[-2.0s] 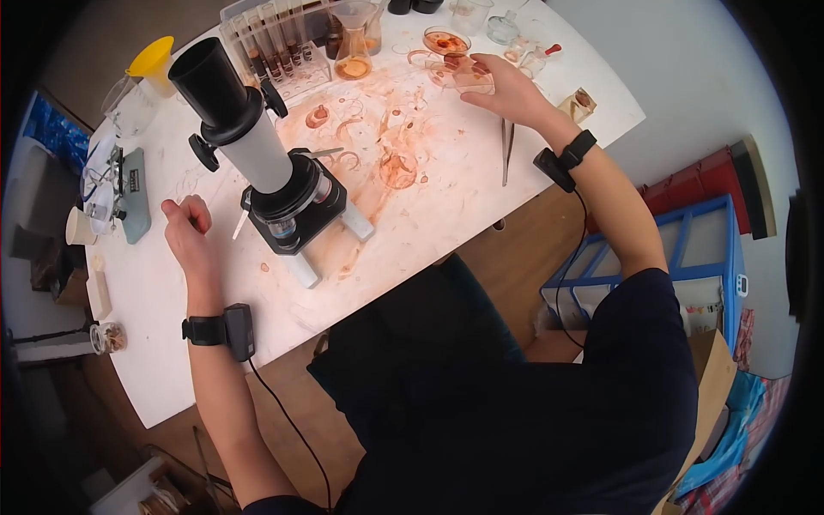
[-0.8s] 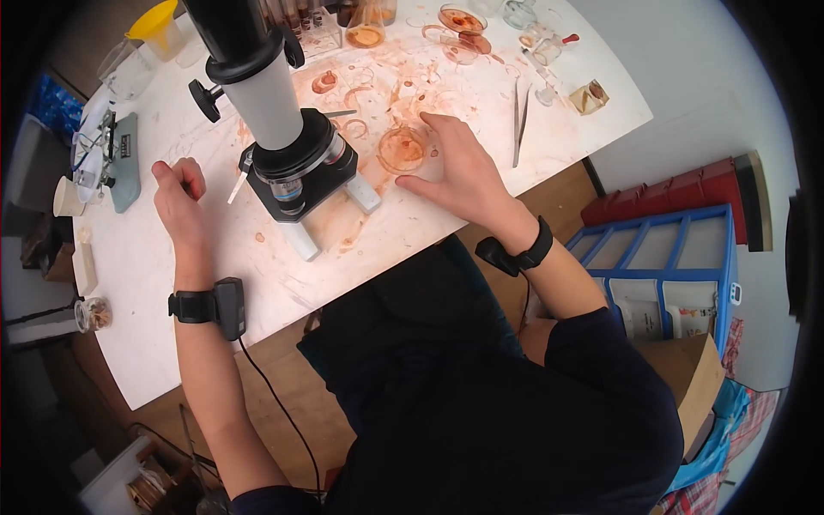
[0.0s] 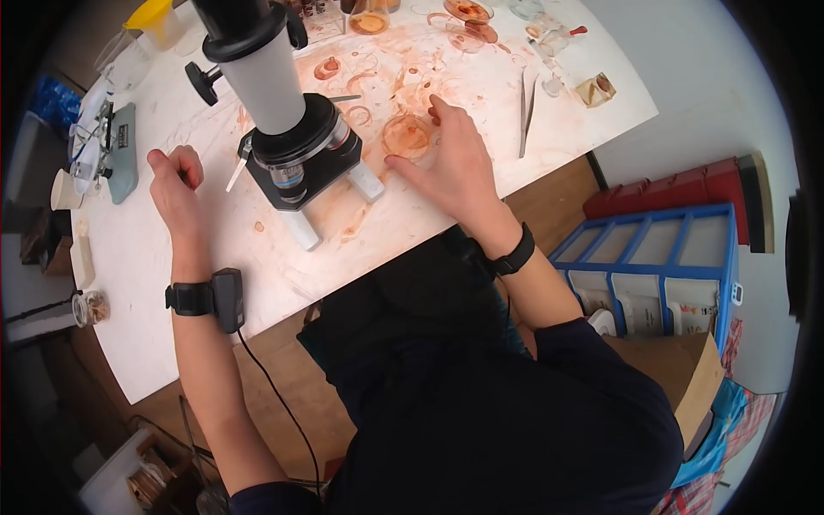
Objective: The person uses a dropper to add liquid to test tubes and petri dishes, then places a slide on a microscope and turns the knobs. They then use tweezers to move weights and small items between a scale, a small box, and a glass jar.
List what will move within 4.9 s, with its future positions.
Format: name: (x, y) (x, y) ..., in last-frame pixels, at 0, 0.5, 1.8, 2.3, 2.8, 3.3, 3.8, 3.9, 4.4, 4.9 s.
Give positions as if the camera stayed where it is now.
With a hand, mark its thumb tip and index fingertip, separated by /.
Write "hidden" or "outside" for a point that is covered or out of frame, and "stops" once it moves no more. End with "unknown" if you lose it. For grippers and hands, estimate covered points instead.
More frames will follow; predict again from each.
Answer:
left hand: (150, 150)/(185, 184) (150, 149)/(187, 184) (145, 150)/(183, 183) (171, 250)/(205, 259) (320, 250)/(287, 205) (320, 235)/(285, 195) (319, 225)/(276, 187) (317, 224)/(274, 186) (314, 217)/(267, 180) (312, 216)/(266, 179)
right hand: (396, 159)/(436, 99) (388, 190)/(442, 88) (304, 215)/(358, 100) (389, 209)/(397, 146) (372, 210)/(376, 146) (357, 204)/(354, 144) (352, 196)/(347, 140) (351, 195)/(346, 138) (344, 195)/(342, 132) (342, 195)/(341, 134)

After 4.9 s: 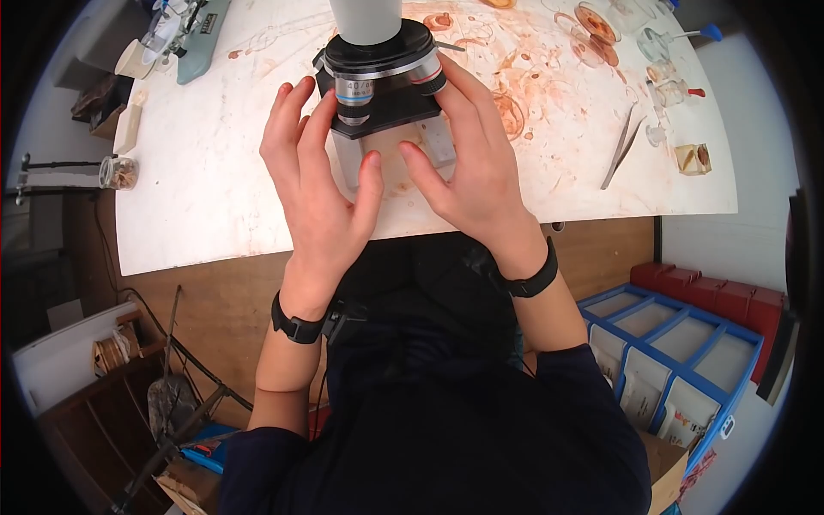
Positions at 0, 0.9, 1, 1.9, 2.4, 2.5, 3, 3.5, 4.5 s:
right hand: (409, 144)/(432, 76) (417, 143)/(430, 76) (423, 144)/(431, 74) (432, 147)/(428, 78) (433, 147)/(429, 79) (433, 147)/(430, 81) (432, 146)/(429, 84) (428, 148)/(421, 77) (435, 148)/(426, 84)

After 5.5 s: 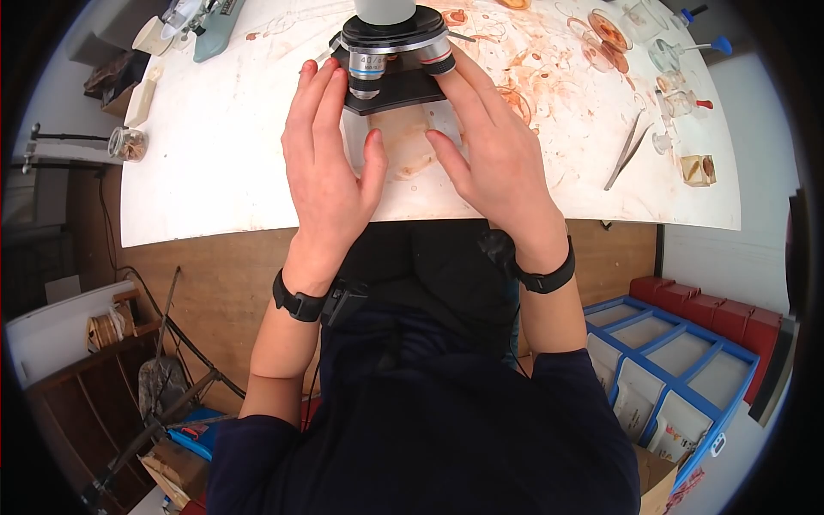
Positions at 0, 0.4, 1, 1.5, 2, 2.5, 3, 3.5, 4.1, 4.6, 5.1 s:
right hand: (441, 134)/(438, 65) (441, 132)/(436, 65) (441, 131)/(436, 64) (447, 120)/(455, 46) (446, 118)/(440, 56) (447, 119)/(442, 56) (446, 120)/(446, 50) (461, 78)/(477, 42) (431, 94)/(472, 40) stops

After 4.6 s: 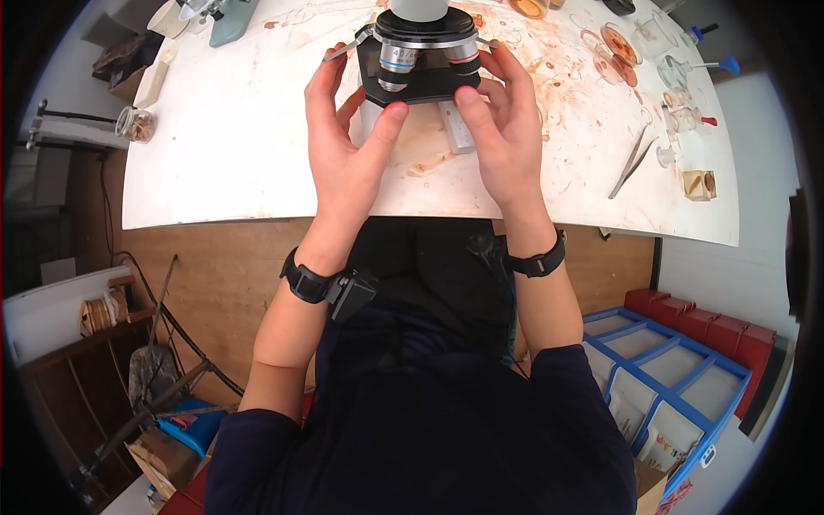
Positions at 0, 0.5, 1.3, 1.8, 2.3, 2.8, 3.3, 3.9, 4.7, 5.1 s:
left hand: (406, 107)/(336, 53) (405, 106)/(336, 53) (403, 104)/(339, 55) (399, 106)/(342, 59) (400, 108)/(345, 59) (396, 109)/(349, 64) (396, 108)/(354, 65) (397, 107)/(355, 64) (392, 106)/(361, 63) (388, 110)/(364, 66)
right hand: (456, 93)/(494, 46) (457, 93)/(491, 49) (457, 92)/(484, 55) (453, 95)/(475, 60) (453, 97)/(473, 65) (457, 95)/(473, 62) (457, 95)/(472, 62) (456, 95)/(472, 64) stops

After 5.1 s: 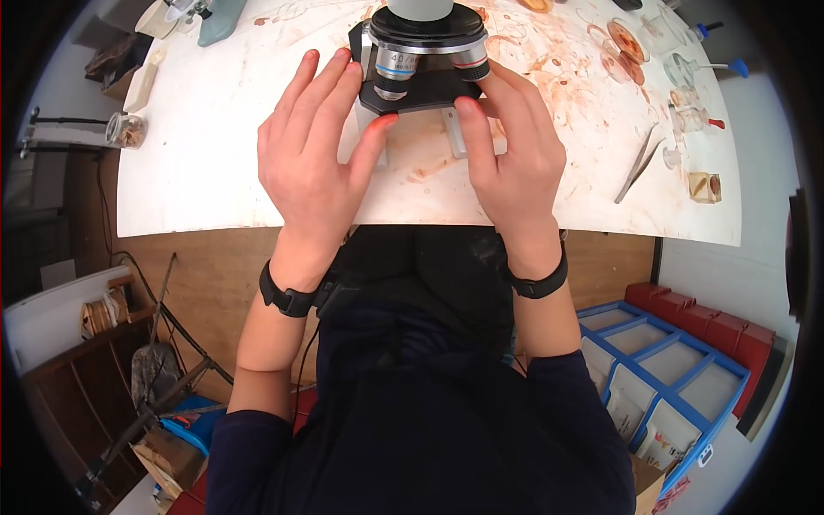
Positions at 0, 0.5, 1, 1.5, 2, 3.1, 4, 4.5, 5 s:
black and white microscope: (422, 28) (422, 28) (422, 28) (422, 28) (422, 28) (422, 28) (395, 29) (411, 54) (409, 42)
clear petri dish: (535, 117) (535, 117) (535, 117) (535, 117) (535, 117) (586, 56) stops
left hand: (385, 114)/(358, 68) (379, 117)/(357, 70) (381, 119)/(358, 68) (346, 114)/(327, 68) (353, 162)/(316, 89) (362, 166)/(319, 92) (377, 171)/(335, 99) (382, 199)/(339, 123) (405, 161)/(371, 50)
right hand: (458, 101)/(474, 71) (457, 109)/(476, 72) (463, 104)/(479, 71) (430, 114)/(460, 71) (513, 131)/(546, 72) (570, 57)/(586, 29) (439, 173)/(418, 52) (443, 190)/(419, 72) (497, 154)/(449, 4)

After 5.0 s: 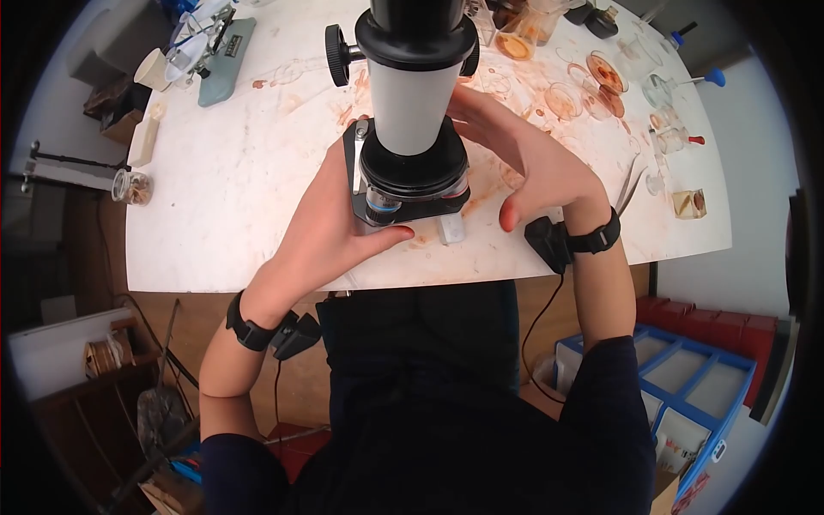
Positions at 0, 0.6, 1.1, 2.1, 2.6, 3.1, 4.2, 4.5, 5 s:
black and white microscope: (411, 144) (411, 145) (407, 133) (411, 97) (411, 108) stops
left hand: (408, 236)/(371, 130) (404, 203)/(406, 131) (407, 201)/(402, 113) (409, 214)/(392, 90) (403, 215)/(385, 99) (401, 212)/(409, 126) (399, 201)/(385, 92) (403, 199)/(386, 98) (404, 203)/(382, 100)
right hand: (490, 234)/(441, 82) (500, 139)/(414, 50) (496, 112)/(407, 41) (528, 116)/(408, 58) (497, 153)/(394, 90) (477, 131)/(392, 108) (467, 113)/(399, 119) (477, 111)/(414, 96) (483, 171)/(423, 96)

